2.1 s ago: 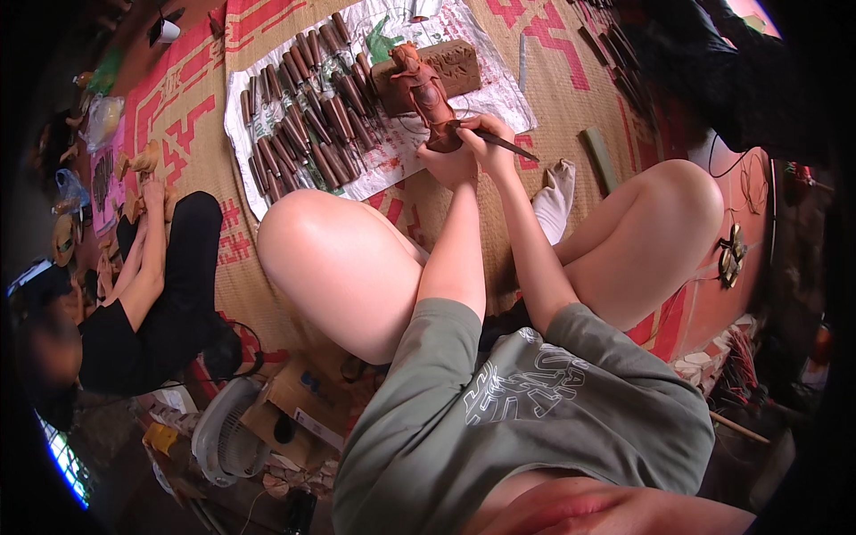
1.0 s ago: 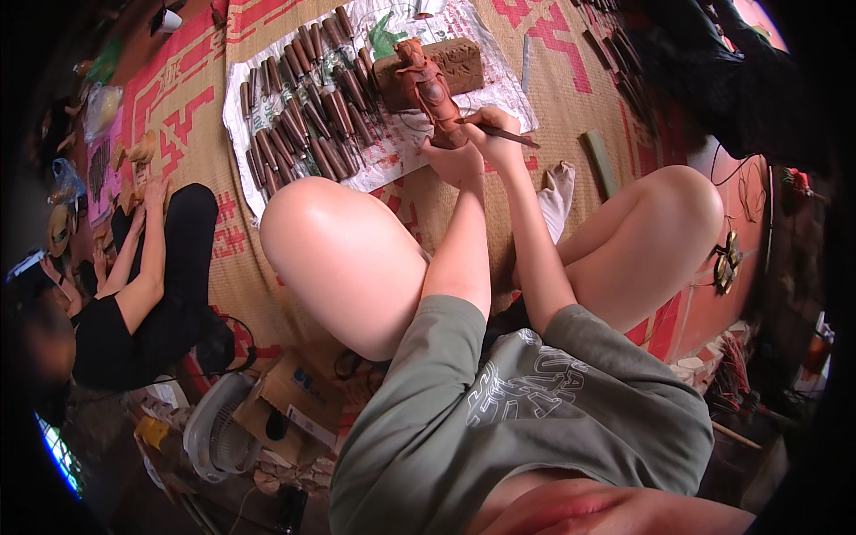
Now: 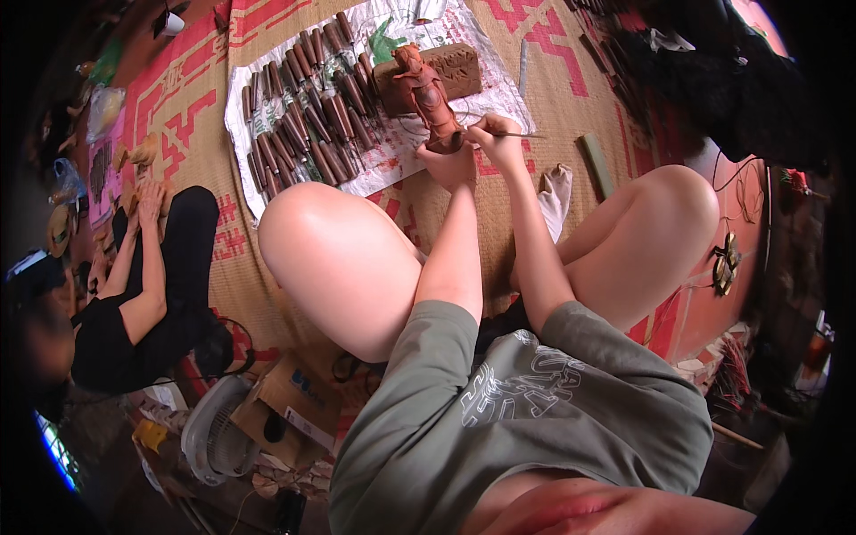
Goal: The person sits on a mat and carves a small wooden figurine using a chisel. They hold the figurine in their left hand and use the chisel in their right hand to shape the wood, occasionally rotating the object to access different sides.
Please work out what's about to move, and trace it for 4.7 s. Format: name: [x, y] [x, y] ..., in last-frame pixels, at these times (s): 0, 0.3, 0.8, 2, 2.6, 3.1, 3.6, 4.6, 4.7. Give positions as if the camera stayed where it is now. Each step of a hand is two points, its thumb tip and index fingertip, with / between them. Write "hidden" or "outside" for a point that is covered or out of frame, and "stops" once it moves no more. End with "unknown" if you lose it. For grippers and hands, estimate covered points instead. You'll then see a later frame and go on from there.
dark flat carving chisel: [506, 134] [500, 138] [500, 137] [492, 126] [494, 123] [494, 131] [504, 121] [496, 129] [488, 128]
right hand: [472, 129]/[474, 133] [470, 130]/[470, 127] [468, 128]/[463, 119] [468, 125]/[461, 123] [469, 123]/[462, 122] [467, 124]/[462, 121] [477, 115]/[474, 115] [468, 129]/[470, 125] [465, 126]/[468, 124]

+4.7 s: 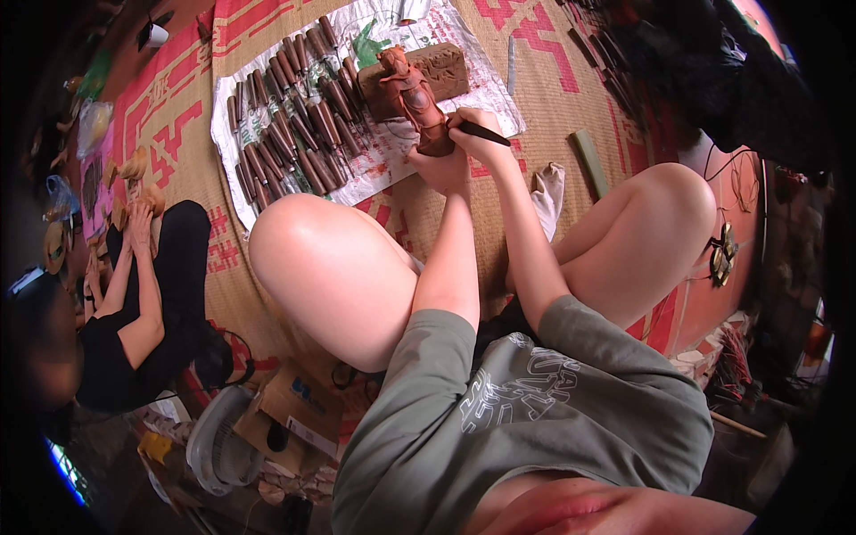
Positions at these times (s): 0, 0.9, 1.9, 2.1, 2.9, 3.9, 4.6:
dark flat carving chisel: [477, 130] [581, 91] [454, 118] [468, 150] [478, 133] [501, 159] [479, 168]
left hand: [461, 132]/[423, 145] [463, 132]/[408, 140] [460, 153]/[446, 142] [430, 137]/[452, 123] [395, 135]/[409, 114] [437, 155]/[443, 153] [438, 155]/[441, 165]
right hand: [454, 129]/[457, 126] [526, 84]/[526, 77] [411, 126]/[415, 115] [406, 143]/[403, 146] [435, 114]/[437, 115] [463, 146]/[465, 145] [460, 165]/[462, 167]

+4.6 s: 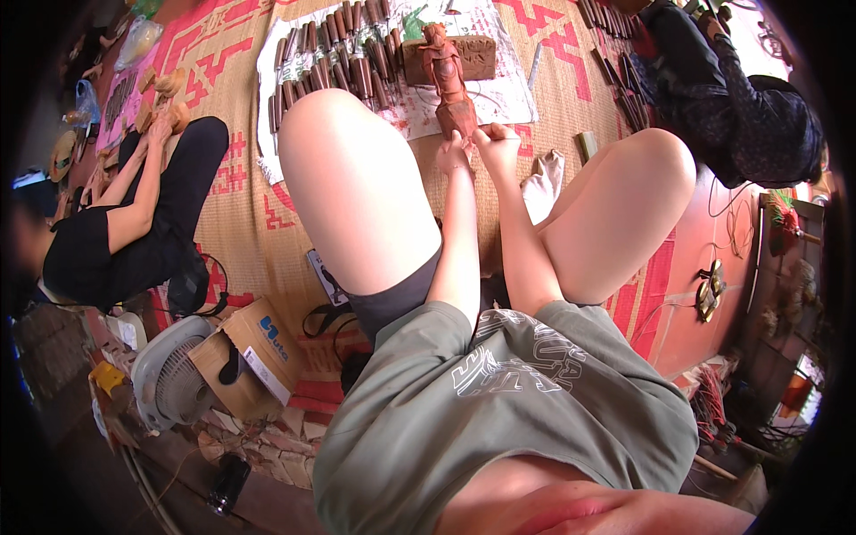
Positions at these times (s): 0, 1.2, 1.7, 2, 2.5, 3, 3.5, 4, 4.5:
dark flat carving chisel: [490, 136] [499, 120] [513, 100] [514, 96] [493, 89] [502, 94] [501, 95] [508, 94] [508, 89]
left hand: [453, 128]/[454, 138] [469, 107]/[434, 108] [477, 110]/[441, 107] stops
right hand: [474, 130]/[474, 133] [469, 104]/[475, 105] [478, 94]/[480, 95] [478, 96]/[482, 98] [467, 85]/[469, 86] [470, 91]/[473, 92] [473, 95]/[474, 95] [480, 83]/[480, 84] [478, 80]/[479, 78]

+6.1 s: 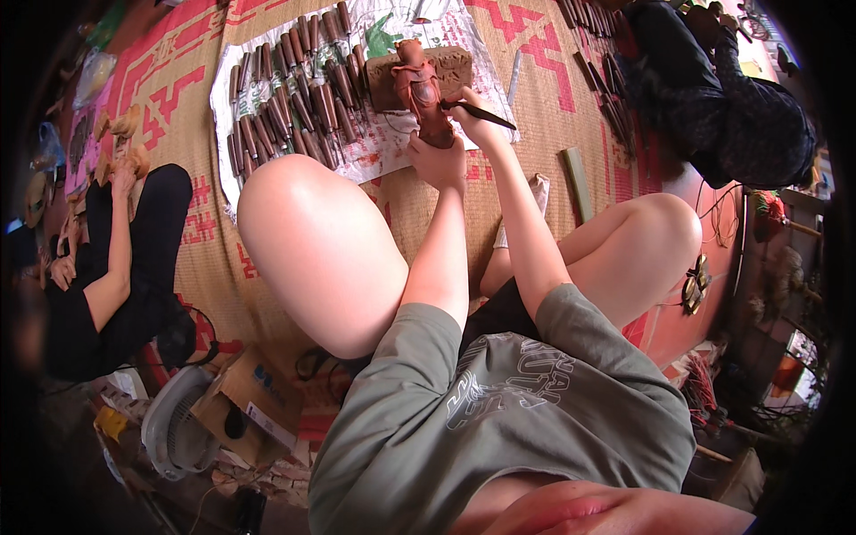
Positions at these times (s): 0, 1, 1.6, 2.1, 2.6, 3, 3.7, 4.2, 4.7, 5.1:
dark flat carving chisel: [480, 114] [483, 122] [475, 106] [478, 127] [481, 118] [482, 123] [486, 119] [494, 127] [485, 119] [486, 124]
right hand: [456, 109]/[453, 101] [456, 111]/[458, 108] [449, 97]/[453, 89] [455, 116]/[458, 109] [454, 106]/[457, 100] [461, 118]/[463, 116] [459, 111]/[460, 107] stops

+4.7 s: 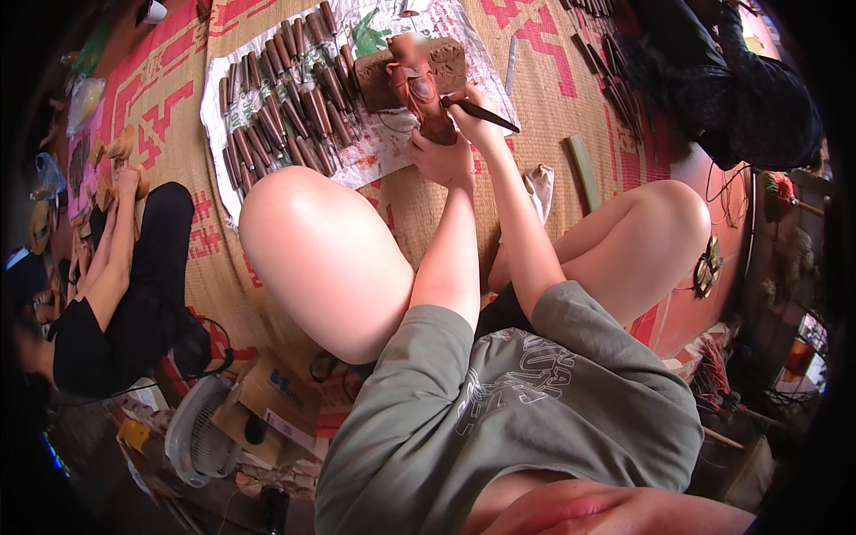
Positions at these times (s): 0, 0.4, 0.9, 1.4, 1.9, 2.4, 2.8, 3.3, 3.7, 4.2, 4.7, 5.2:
dark flat carving chisel: [483, 114] [484, 119] [489, 121] [500, 132] [488, 133] [457, 103] [446, 111] [438, 115] [456, 119] [467, 117] [490, 137] [461, 146]
left hand: [458, 128]/[415, 131] [454, 133]/[419, 132] [454, 133]/[418, 131] [451, 131]/[412, 130] [448, 131]/[407, 131] [455, 132]/[413, 131] [453, 132]/[414, 132] [454, 132]/[412, 131] [456, 131]/[411, 131] [456, 131]/[414, 130] [451, 138]/[405, 132] [427, 156]/[427, 157]
right hand: [456, 106]/[456, 103] [457, 112]/[457, 106] [459, 111]/[459, 105] [471, 126]/[475, 119] [442, 128]/[449, 133] [421, 102]/[426, 97] [416, 104]/[417, 97] [422, 112]/[425, 106] [427, 112]/[427, 105] [433, 115]/[436, 109] [466, 124]/[468, 126] [441, 143]/[444, 145]

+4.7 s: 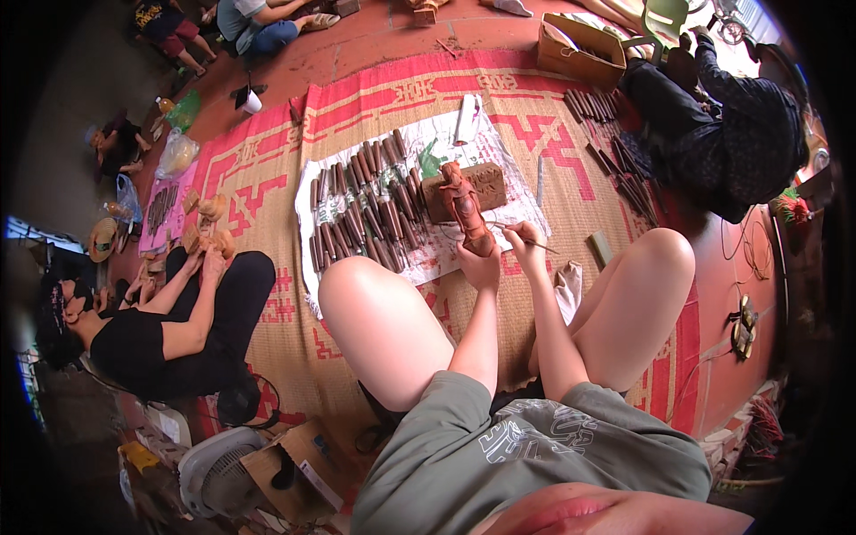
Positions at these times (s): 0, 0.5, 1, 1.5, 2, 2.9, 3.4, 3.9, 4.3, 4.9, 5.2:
dark flat carving chisel: [524, 239] [502, 248] [498, 259] [500, 254] [526, 259] [504, 255] [497, 254] [510, 250] [511, 253] stops
left hand: [495, 244]/[458, 240] [477, 263]/[477, 265] [454, 261]/[469, 275] [450, 259]/[478, 258] [459, 257]/[481, 254] [477, 260]/[464, 259] stops
right hand: [505, 230]/[506, 232] [486, 246]/[489, 248] [485, 259]/[487, 257] [489, 247]/[492, 246] [505, 252]/[503, 258] [489, 249]/[492, 249] [487, 263]/[491, 259] [498, 249]/[503, 254] stops

